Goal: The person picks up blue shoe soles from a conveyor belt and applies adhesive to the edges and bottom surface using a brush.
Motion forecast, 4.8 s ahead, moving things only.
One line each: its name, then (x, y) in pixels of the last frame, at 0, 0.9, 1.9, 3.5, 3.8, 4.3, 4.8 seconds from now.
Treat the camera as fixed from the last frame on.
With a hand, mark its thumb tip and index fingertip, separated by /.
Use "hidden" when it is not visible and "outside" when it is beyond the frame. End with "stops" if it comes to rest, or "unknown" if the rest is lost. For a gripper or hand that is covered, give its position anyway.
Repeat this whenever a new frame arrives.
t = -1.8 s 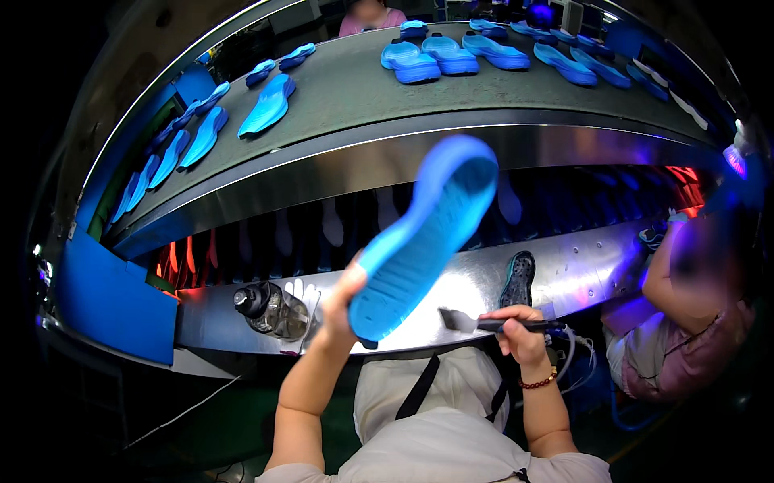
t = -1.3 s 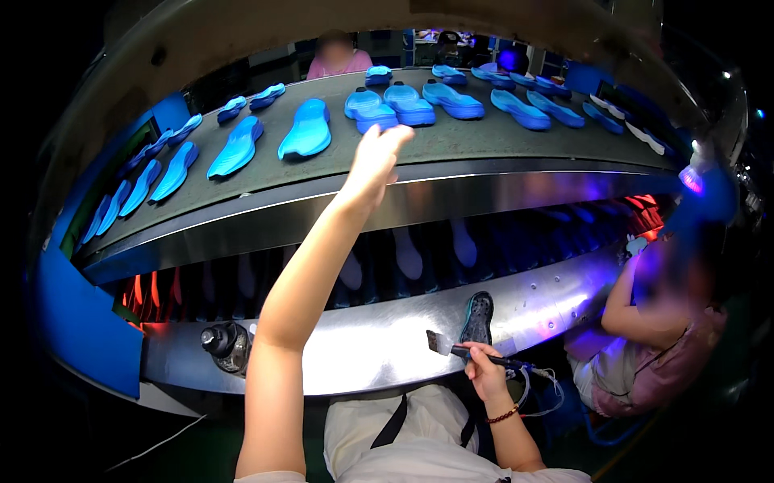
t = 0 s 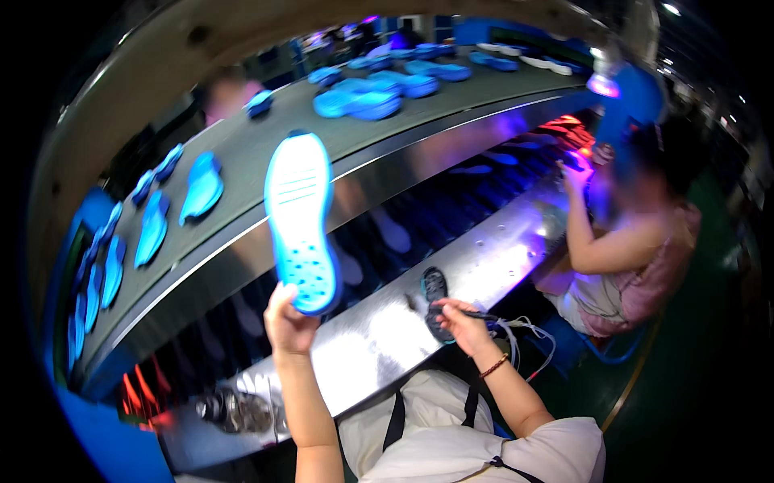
black-handled glue brush: (466, 314) (377, 322) (390, 366) (401, 385) (410, 379) (410, 354) (410, 362)
blue shoe sole: (301, 222) (372, 370) (351, 368) (361, 335) (372, 368) (354, 368) (328, 372)
left hand: (277, 291)/(291, 272) (326, 369)/(373, 342) (301, 365)/(347, 337) (323, 358)/(353, 342) (339, 359)/(370, 359) (311, 369)/(341, 363) (283, 357)/(319, 342)
right hand: (446, 308)/(439, 303) (369, 328)/(363, 322) (383, 375)/(370, 368) (400, 394)/(384, 385) (409, 391)/(393, 387) (412, 370)/(398, 365) (406, 372)/(392, 363)

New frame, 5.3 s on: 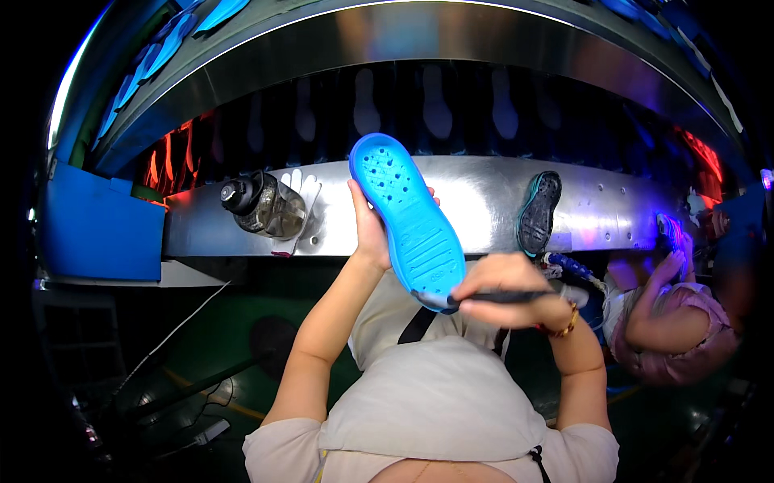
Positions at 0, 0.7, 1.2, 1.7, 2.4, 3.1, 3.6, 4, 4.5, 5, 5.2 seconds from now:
black-handled glue brush: (486, 297) (496, 265) (475, 279) (487, 276) (503, 302) (552, 197) (582, 233) (583, 242) (571, 237) stops
blue shoe sole: (409, 222) (391, 193) (422, 156) (446, 143) (467, 255) (464, 228) outside outside stops
left hand: (351, 181)/(420, 175) (312, 156)/(396, 134) (367, 189)/(422, 167) (379, 166)/(434, 159) (443, 229)/(452, 242) (425, 214)/(457, 216) outside (466, 363)/(474, 365) (451, 371)/(466, 369) (446, 375)/(462, 375) (473, 382)/(482, 379)
right hand: (468, 294)/(463, 285) (493, 280)/(483, 264) (461, 288)/(462, 271) (471, 290)/(469, 275) (503, 301)/(487, 299) (540, 201)/(534, 192) (603, 241)/(589, 225) (597, 247)/(590, 236) (584, 239)/(575, 228) (585, 241)/(576, 230) unknown

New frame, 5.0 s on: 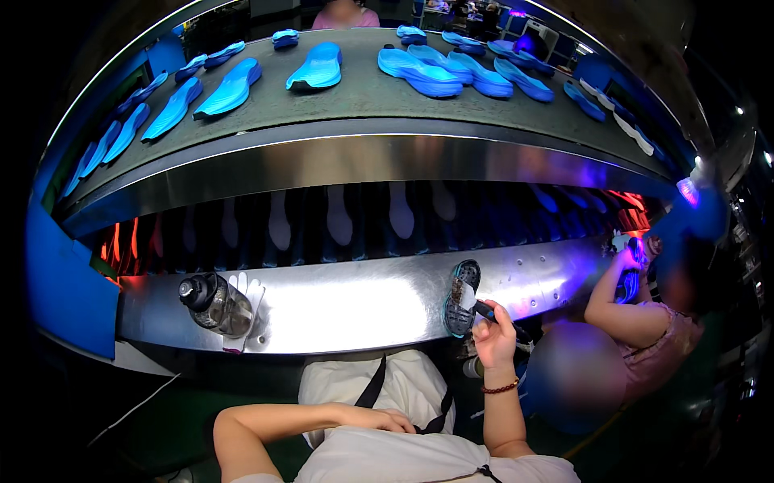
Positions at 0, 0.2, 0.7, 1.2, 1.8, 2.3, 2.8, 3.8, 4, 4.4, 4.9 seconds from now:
black-handled glue brush: (486, 312) (484, 311) (477, 308) (478, 311) (474, 309) (475, 311) (496, 312) (495, 310) (473, 312) (429, 290) (419, 354)
blue shoe sole: (418, 72) (418, 72) (418, 72) (418, 72) (418, 72) (418, 72) (418, 72) (365, 208) (375, 324) (395, 332) (360, 320)
left hand: (395, 445)/(411, 444) (422, 447)/(432, 444) (429, 447)/(441, 445) (420, 449)/(427, 446) (435, 448)/(438, 443) (434, 448)/(435, 445) (447, 203)/(455, 189) (296, 271)/(358, 247) (353, 318)/(389, 313) (349, 311)/(404, 309) (316, 298)/(371, 294)

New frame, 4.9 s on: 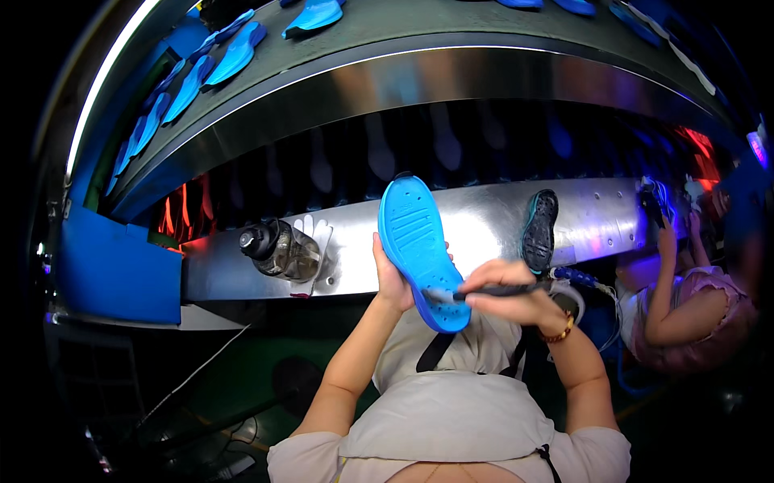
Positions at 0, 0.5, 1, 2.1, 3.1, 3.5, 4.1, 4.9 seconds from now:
black-handled glue brush: (484, 291) (486, 258) (496, 264) (492, 282) (527, 306) (522, 293) (503, 288) (497, 307)
blue shoe sole: (422, 254) (440, 257) (419, 233) (451, 196) (457, 266) (428, 248) (435, 255) (400, 221)
left hand: (376, 234)/(434, 226) (388, 233)/(453, 229) (357, 226)/(431, 204) (388, 235)/(439, 215) (412, 250)/(442, 253) (357, 218)/(412, 216) (387, 221)/(452, 217) (338, 205)/(412, 182)
right hand: (473, 295)/(467, 284) (476, 271)/(468, 259) (489, 287)/(480, 273) (487, 291)/(478, 276) (513, 317)/(500, 307) (513, 302)/(506, 283) (490, 289)/(484, 278) (491, 315)/(482, 301)

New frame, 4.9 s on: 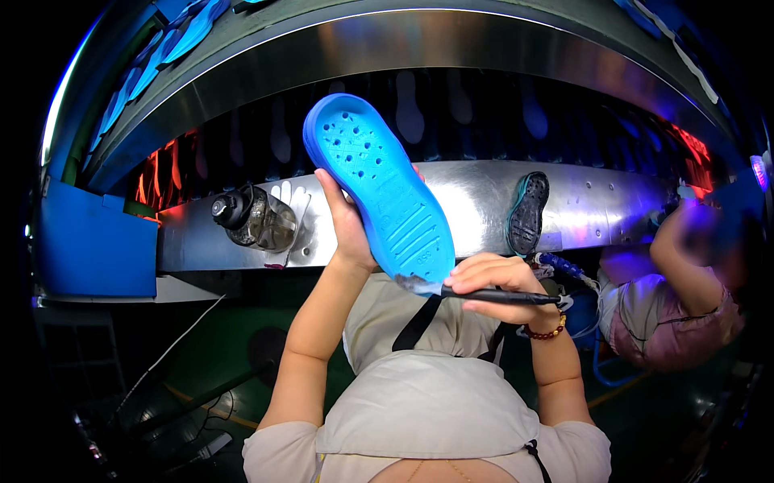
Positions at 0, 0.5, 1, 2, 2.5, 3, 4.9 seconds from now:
black-handled glue brush: (480, 293) (472, 296) (475, 289) (510, 294) (519, 212) (535, 239) (551, 245)
blue shoe sole: (381, 193) (412, 167) (425, 152) (454, 261) (452, 224) (391, 24) outside
left hand: (313, 173)/(397, 151) (364, 197)/(416, 176) (365, 181)/(414, 168) (423, 237)/(438, 249) (409, 216)/(444, 221) (310, 49)/(390, 28) outside
right hand: (472, 301)/(465, 286) (463, 292)/(456, 274) (465, 291)/(459, 277) (498, 305)/(484, 297) (508, 216)/(500, 207) (543, 238)/(532, 229) (558, 241)/(550, 233)

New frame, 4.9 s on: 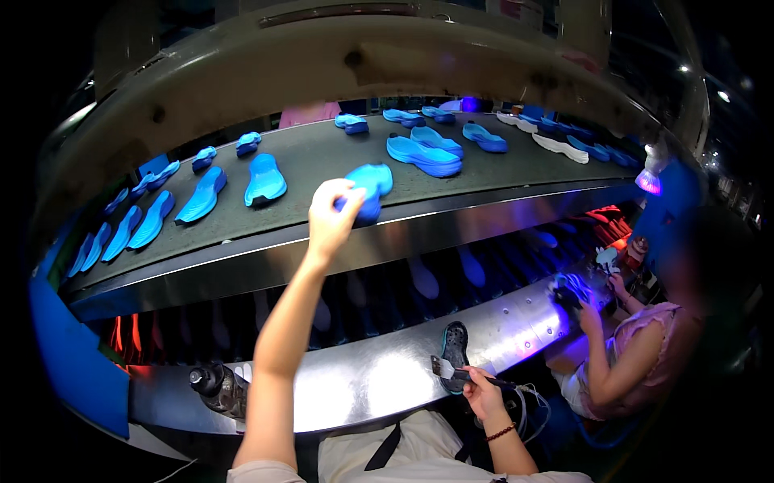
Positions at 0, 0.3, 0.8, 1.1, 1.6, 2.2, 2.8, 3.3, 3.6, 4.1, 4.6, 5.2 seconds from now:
black-handled glue brush: (469, 377) (476, 356) (434, 377) (418, 378) (420, 369) (392, 381) (408, 395) (416, 395) (425, 404) (428, 404) (426, 407) (452, 405)
blue shoe sole: (364, 191) (360, 241) (382, 386) (382, 389) (383, 387) (375, 380) (373, 385) (360, 369) (349, 365) (344, 359) (382, 337) (406, 389)
left hand: (359, 195)/(351, 197) (334, 306)/(346, 278) (336, 373)/(392, 370) (336, 373)/(394, 371) (338, 373)/(397, 367) (335, 373)/(374, 361) (325, 373)/(376, 362) (305, 369)/(369, 353) (296, 367)/(357, 346) (288, 360)/(347, 337) (342, 374)/(377, 359) (383, 384)/(399, 392)
right hand: (474, 371)/(466, 368) (481, 354)/(475, 347) (431, 380)/(424, 368) (414, 383)/(406, 371) (417, 371)/(410, 363) (380, 381)/(377, 371) (397, 397)/(387, 387) (411, 401)/(401, 392) (419, 410)/(410, 402) (423, 410)/(415, 401) (423, 414)/(413, 402) (445, 417)/(430, 412)

